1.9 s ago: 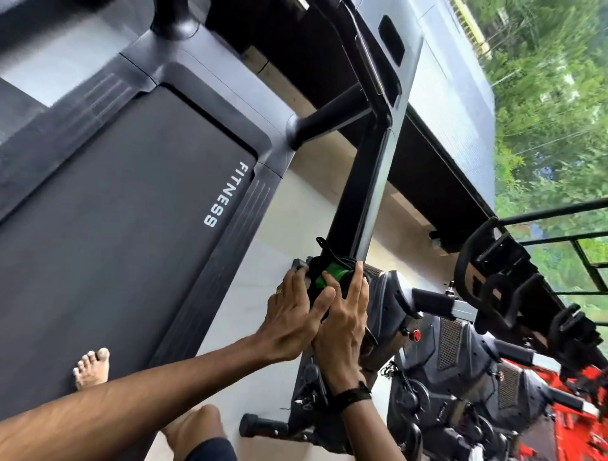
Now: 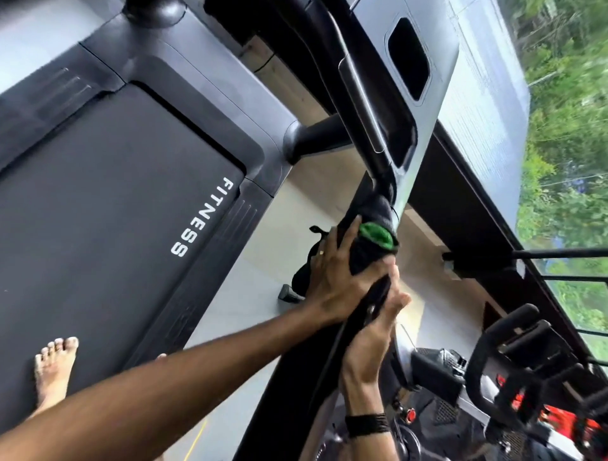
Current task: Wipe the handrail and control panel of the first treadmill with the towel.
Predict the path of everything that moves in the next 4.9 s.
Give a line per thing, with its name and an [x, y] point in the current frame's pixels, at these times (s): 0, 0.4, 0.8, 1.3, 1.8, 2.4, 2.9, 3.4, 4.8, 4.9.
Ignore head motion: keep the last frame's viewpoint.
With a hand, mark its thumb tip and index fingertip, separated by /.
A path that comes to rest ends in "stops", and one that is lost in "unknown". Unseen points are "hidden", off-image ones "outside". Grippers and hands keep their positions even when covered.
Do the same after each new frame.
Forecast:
dark grey and green towel: [359, 242] [333, 245] [351, 230] [301, 369] outside outside outside [344, 327] [437, 104] [457, 83]
left hand: [397, 260]/[363, 213] [344, 251]/[340, 247] [365, 238]/[353, 224] [326, 382]/[312, 313] outside outside outside [366, 363]/[338, 296] [488, 13]/[475, 56] outside/[482, 37]

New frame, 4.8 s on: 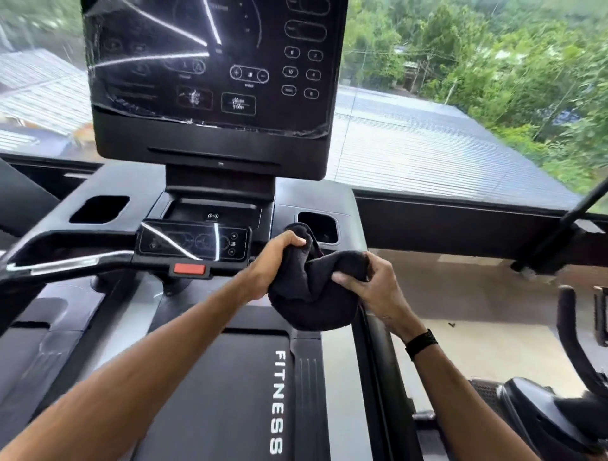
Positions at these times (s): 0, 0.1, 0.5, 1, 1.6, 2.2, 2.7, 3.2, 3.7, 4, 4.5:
dark grey and green towel: [315, 283] [316, 270] [310, 259] [275, 236] [304, 243] [305, 191] [275, 215] [293, 214] [341, 221] [343, 248] [299, 245]
left hand: [305, 244]/[316, 254] [304, 227]/[316, 240] [307, 207]/[315, 231] [273, 173]/[300, 201] [289, 252]/[293, 235] [293, 172]/[290, 161] [235, 211]/[250, 206] [265, 212]/[258, 206] [267, 253]/[271, 202] stops
right hand: [333, 278]/[339, 265] [334, 274]/[329, 258] [308, 243]/[300, 237] [286, 218]/[288, 213] [306, 207]/[308, 206] [326, 176]/[329, 167] [272, 209]/[281, 206] [271, 202]/[281, 190] [333, 210]/[345, 202] [329, 233]/[343, 225] [283, 218]/[303, 220]

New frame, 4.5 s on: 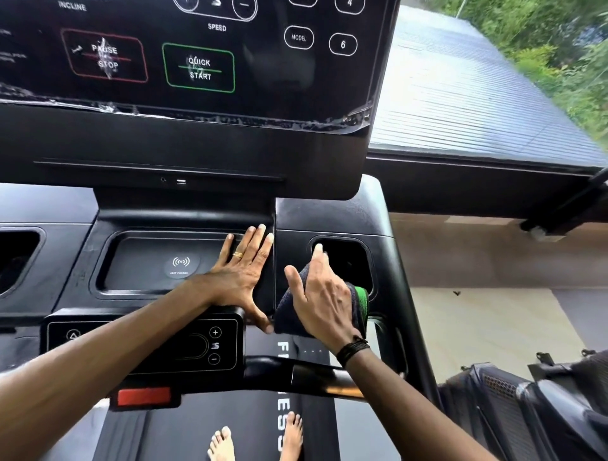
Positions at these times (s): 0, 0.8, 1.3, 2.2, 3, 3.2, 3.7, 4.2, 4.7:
dark grey and green towel: [318, 306] [322, 305] [331, 308] [392, 255] [361, 217] [305, 212] [302, 283] [353, 302] [285, 287]
left hand: [276, 334]/[269, 233] [275, 335]/[271, 233] [275, 335]/[272, 233] [277, 333]/[271, 230] [284, 330]/[274, 227] [284, 330]/[265, 224] [280, 330]/[260, 225] [272, 331]/[265, 224] [241, 264]/[219, 222]
right hand: [293, 270]/[321, 256] [299, 268]/[318, 283] [298, 261]/[314, 281] [385, 238]/[393, 232] [345, 204]/[365, 185] [292, 202]/[296, 199] [268, 297]/[275, 253] [362, 343]/[356, 282] [263, 327]/[266, 267]

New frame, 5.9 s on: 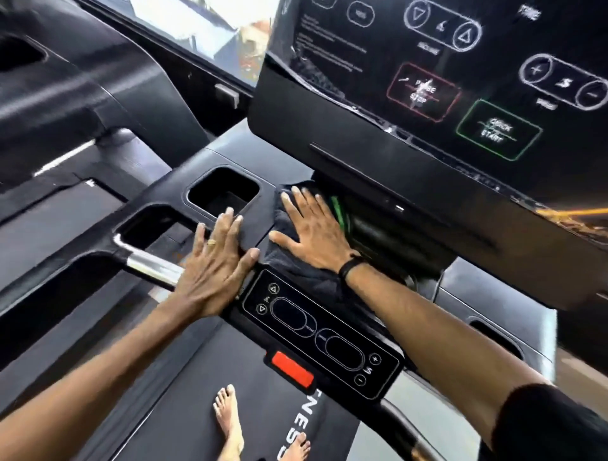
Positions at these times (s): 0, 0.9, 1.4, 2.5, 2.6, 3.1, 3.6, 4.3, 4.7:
dark grey and green towel: [306, 238] [291, 244] [344, 258] [308, 232] [289, 221] [247, 231] [187, 210] [183, 198] [171, 195]
left hand: [253, 251]/[237, 215] [254, 240]/[239, 206] [260, 245]/[245, 211] [253, 228]/[238, 201] [246, 221]/[233, 200] [100, 204]/[101, 198] [92, 193]/[91, 182] [111, 162]/[128, 173] [94, 160]/[115, 173]
right hand: [273, 234]/[288, 197] [289, 274]/[261, 244] [314, 265]/[316, 225] [274, 227]/[278, 193] [254, 213]/[259, 180] [209, 245]/[199, 205] [159, 222]/[130, 188] [142, 171]/[160, 183] [125, 189]/[148, 197]

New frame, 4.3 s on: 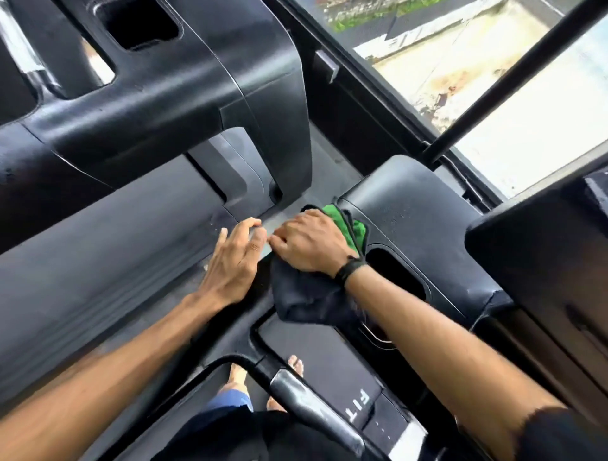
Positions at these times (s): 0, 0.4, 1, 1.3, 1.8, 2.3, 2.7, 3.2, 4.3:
dark grey and green towel: [318, 271] [301, 258] [327, 256] [385, 204] [368, 223] [430, 276] [420, 307] [404, 310] [381, 290]
left hand: [259, 229]/[260, 222] [235, 215]/[245, 218] [274, 207]/[282, 208] [299, 202]/[302, 201] [317, 213]/[319, 205] [337, 244]/[335, 227] [333, 252]/[329, 230] [337, 255]/[331, 229] [337, 258]/[332, 230]
right hand: [279, 229]/[292, 238] [253, 242]/[270, 246] [286, 235]/[295, 232] [355, 176]/[361, 177] [339, 192]/[351, 189] [440, 232]/[460, 236] [418, 264]/[447, 253] [388, 268]/[428, 252] [329, 289]/[354, 298]

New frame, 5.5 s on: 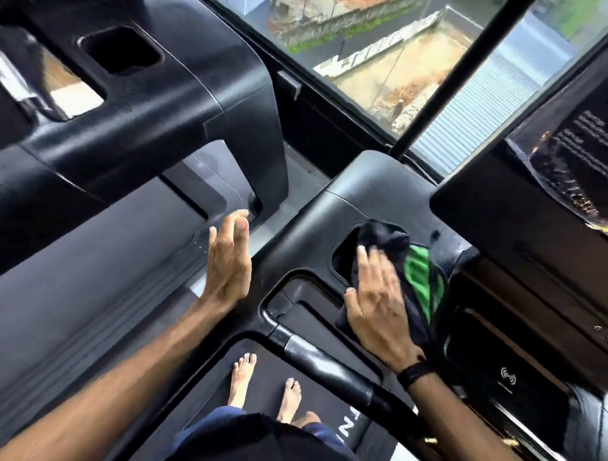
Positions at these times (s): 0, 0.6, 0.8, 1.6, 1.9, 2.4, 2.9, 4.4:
dark grey and green towel: [394, 280] [335, 339] [288, 345] [358, 383] [352, 383] [409, 456] outside outside
left hand: [239, 220]/[250, 213] [214, 320]/[219, 285] [189, 360]/[196, 314] [242, 379]/[244, 339] [278, 395]/[278, 348] [409, 444]/[404, 378] [482, 459]/[469, 390] [481, 452]/[450, 370]
right hand: [351, 289]/[363, 251] [306, 341]/[300, 306] [280, 407]/[295, 319] [352, 410]/[373, 380] [334, 405]/[364, 375] outside/[399, 418] outside outside

